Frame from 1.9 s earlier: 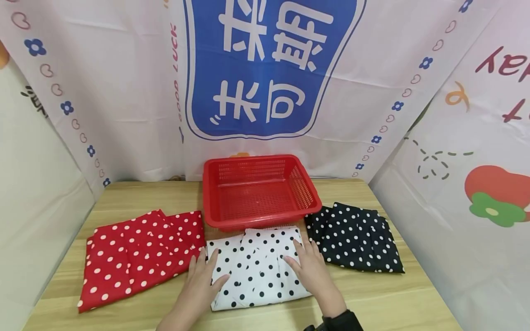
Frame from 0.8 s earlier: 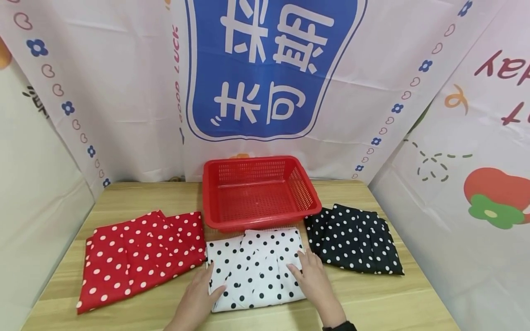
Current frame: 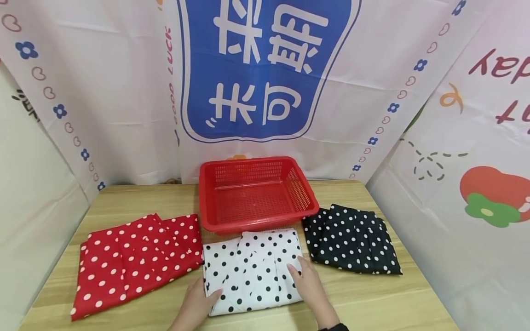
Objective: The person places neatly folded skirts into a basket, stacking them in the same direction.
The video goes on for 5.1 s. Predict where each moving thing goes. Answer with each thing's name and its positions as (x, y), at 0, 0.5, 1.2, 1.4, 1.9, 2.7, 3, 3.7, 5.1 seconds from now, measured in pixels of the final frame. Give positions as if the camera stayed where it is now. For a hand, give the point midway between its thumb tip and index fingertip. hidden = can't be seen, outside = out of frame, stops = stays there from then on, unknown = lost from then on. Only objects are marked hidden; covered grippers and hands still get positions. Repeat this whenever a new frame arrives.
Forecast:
white skirt with black polka dots: (253, 273) (256, 274) (263, 276) (265, 275) (268, 273) (268, 264) (266, 259) (263, 239) (258, 216)
right hand: (287, 259) (297, 262) (302, 265) (304, 263) (310, 261) (313, 249) (312, 246) (303, 228) (296, 207)

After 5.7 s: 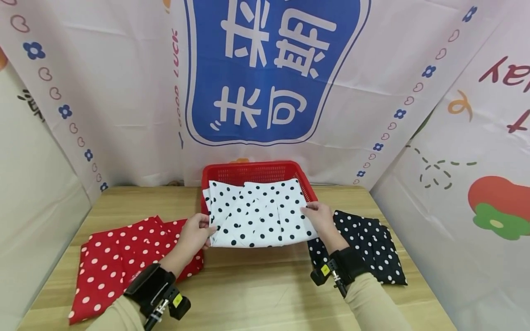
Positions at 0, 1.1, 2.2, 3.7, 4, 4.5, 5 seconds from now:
white skirt with black polka dots: (258, 214) (257, 203) (253, 194) (255, 202) (254, 203) stops
left hand: (208, 224) (209, 211) (212, 205) (217, 205) (217, 205) (218, 211) (218, 205)
right hand: (296, 206) (292, 194) (287, 187) (283, 199) (283, 200) (283, 202) (279, 205)

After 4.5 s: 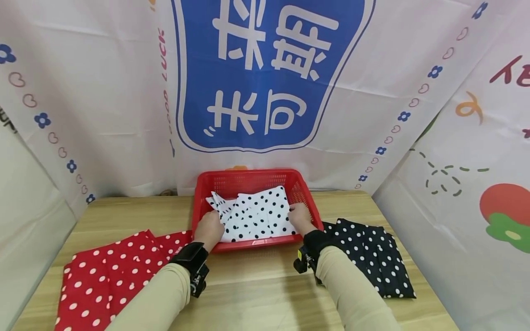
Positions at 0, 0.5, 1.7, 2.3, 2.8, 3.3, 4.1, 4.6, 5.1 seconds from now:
left hand: (213, 223) (214, 217) (218, 232) (215, 242) (217, 263) (219, 277) (201, 286) (187, 285) (165, 283)
right hand: (282, 211) (279, 214) (276, 219) (278, 230) (281, 250) (281, 259) (278, 266) (276, 275) (275, 278)

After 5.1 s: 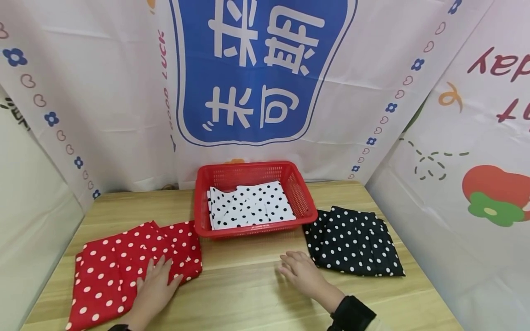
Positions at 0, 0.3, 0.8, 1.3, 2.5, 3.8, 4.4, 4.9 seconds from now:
red skirt with white polka dots: (134, 270) (134, 271) (136, 273) (144, 281) (147, 288) (163, 297) (175, 295) (185, 294)
left hand: (171, 269) (162, 270) (164, 277) (171, 290) (156, 285) (172, 302) (183, 302) (190, 305)
right hand: (273, 261) (274, 263) (273, 267) (271, 268) (272, 270) stops

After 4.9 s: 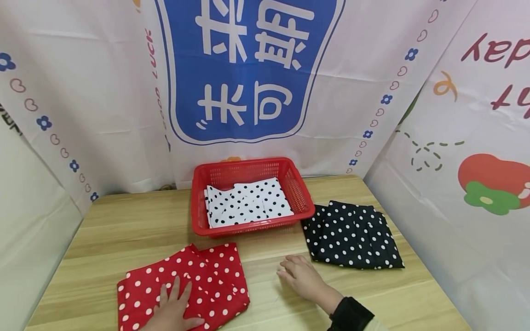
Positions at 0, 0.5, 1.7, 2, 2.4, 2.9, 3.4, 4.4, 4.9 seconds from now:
red skirt with white polka dots: (183, 293) (192, 292) (215, 287) (219, 287) (223, 285) (230, 283) (234, 283) (242, 282) (241, 281)
left hand: (190, 304) (198, 303) (220, 298) (224, 297) (227, 295) (235, 292) unknown

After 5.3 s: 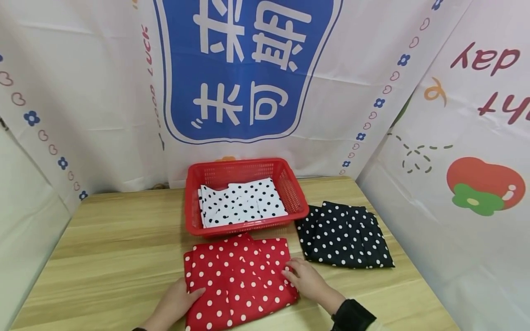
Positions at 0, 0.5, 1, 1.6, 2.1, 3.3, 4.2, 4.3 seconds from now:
red skirt with white polka dots: (241, 280) (242, 280) (242, 282) (242, 283) (239, 285) (240, 281) (240, 258) (240, 254)
left hand: (197, 283) (193, 284) (192, 285) (189, 285) (185, 286) (181, 283) (180, 257) (180, 253)
right hand: (276, 269) (281, 260) (281, 266) (283, 265) (283, 265) (288, 260) (289, 236) (289, 232)

